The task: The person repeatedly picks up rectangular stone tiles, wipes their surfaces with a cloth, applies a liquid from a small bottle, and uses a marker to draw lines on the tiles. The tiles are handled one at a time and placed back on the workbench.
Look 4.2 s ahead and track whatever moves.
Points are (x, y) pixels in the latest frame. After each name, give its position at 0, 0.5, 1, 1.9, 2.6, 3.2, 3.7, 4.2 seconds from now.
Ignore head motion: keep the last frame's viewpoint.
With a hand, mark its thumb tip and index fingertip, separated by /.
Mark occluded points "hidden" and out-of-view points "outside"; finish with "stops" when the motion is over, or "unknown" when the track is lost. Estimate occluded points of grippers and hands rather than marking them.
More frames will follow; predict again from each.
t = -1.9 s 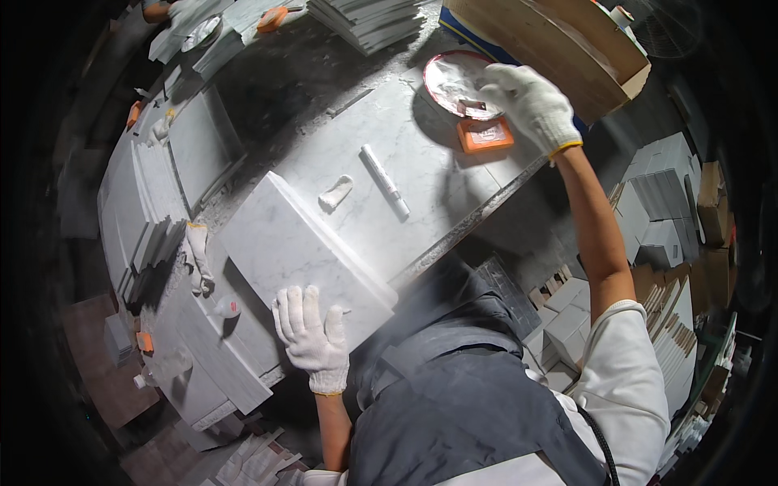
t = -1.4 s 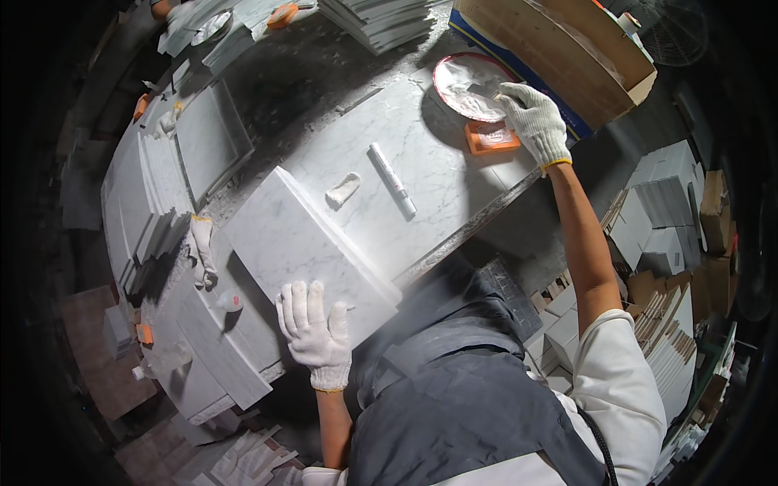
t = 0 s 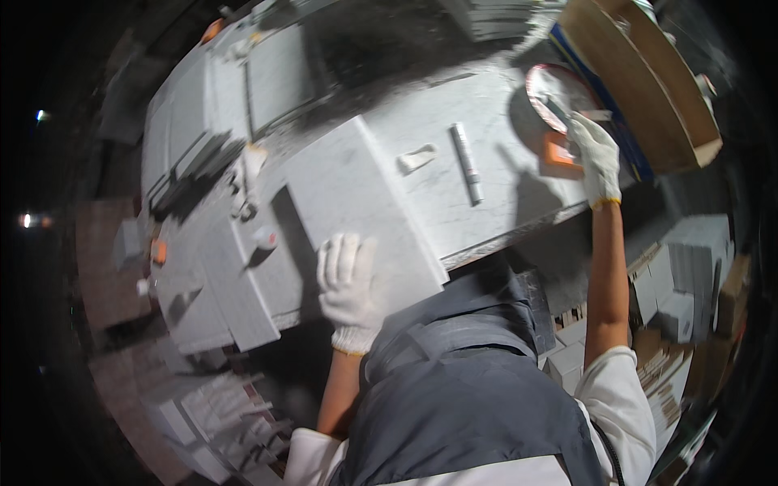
small translucent squeeze bottle: (264, 238) (264, 238) (264, 238) (270, 244) (324, 242) stops
dark flat scraper blade: (559, 112) (391, 152) (381, 151) (423, 182) (353, 165) (362, 170) (357, 176) (368, 178)
left hand: (388, 264)/(368, 241) (393, 267)/(373, 243) (375, 270)/(362, 251) (277, 242)/(268, 241) (340, 242)/(319, 232) stops
right hand: (570, 123)/(568, 116) (413, 154)/(413, 147) (409, 161)/(411, 140) (431, 199)/(428, 174) (373, 181)/(368, 161) (380, 189)/(376, 167) (377, 194)/(371, 173) (389, 197)/(382, 179)

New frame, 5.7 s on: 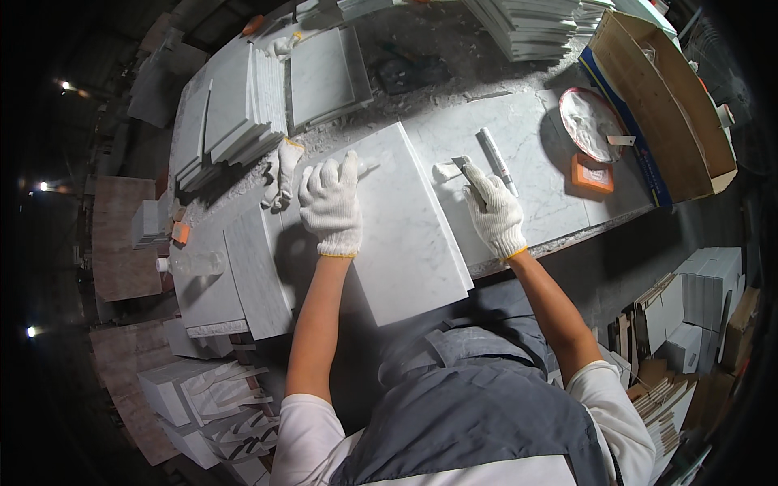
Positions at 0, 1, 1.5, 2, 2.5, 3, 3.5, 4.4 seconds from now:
small translucent squeeze bottle: (349, 175) (354, 171) (353, 171) (351, 178) (350, 178) (337, 174) (313, 223) (310, 226)
dark flat scraper blade: (463, 168) (464, 168) (463, 167) (464, 166) (464, 166) (465, 166) (478, 159) (482, 188)
left hand: (348, 177)/(349, 154) (347, 177)/(351, 154) (347, 177)/(350, 156) (346, 184)/(347, 160) (345, 183)/(349, 162) (343, 183)/(331, 164) (322, 224)/(303, 227) (413, 189)/(381, 148)
right hand: (467, 192)/(466, 164) (471, 192)/(463, 163) (470, 192)/(465, 162) (473, 192)/(464, 161) (471, 191)/(465, 160) (474, 192)/(467, 161) (487, 183)/(486, 158) (491, 209)/(493, 180)

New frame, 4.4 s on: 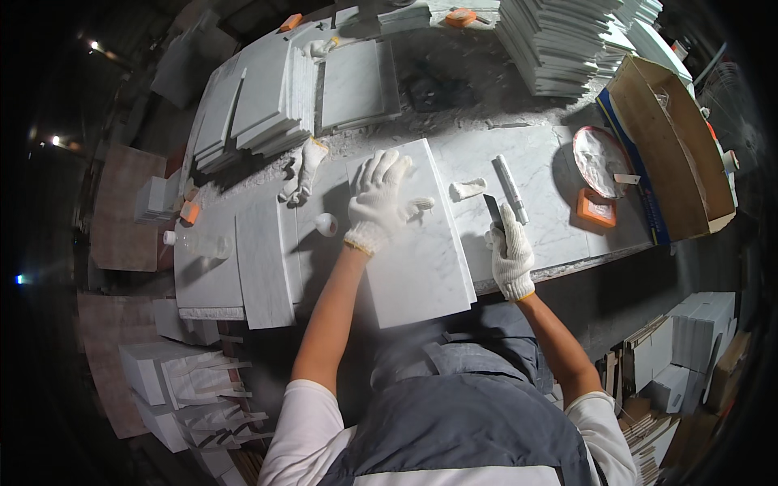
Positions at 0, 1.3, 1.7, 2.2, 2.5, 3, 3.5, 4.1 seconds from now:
dark flat scraper blade: (494, 210) (527, 229) (489, 173) (420, 157) (413, 156) (408, 160) (404, 166) (406, 178)
left hand: (429, 203)/(405, 160) (442, 218)/(435, 172) (438, 211)/(423, 175) (443, 268)/(431, 232) stops
right hand: (499, 231)/(504, 203) (531, 243)/(527, 238) (502, 194)/(500, 179) (442, 164)/(435, 148) (435, 163)/(426, 152) (428, 164)/(419, 154) (430, 172)/(417, 161) (439, 181)/(419, 170)

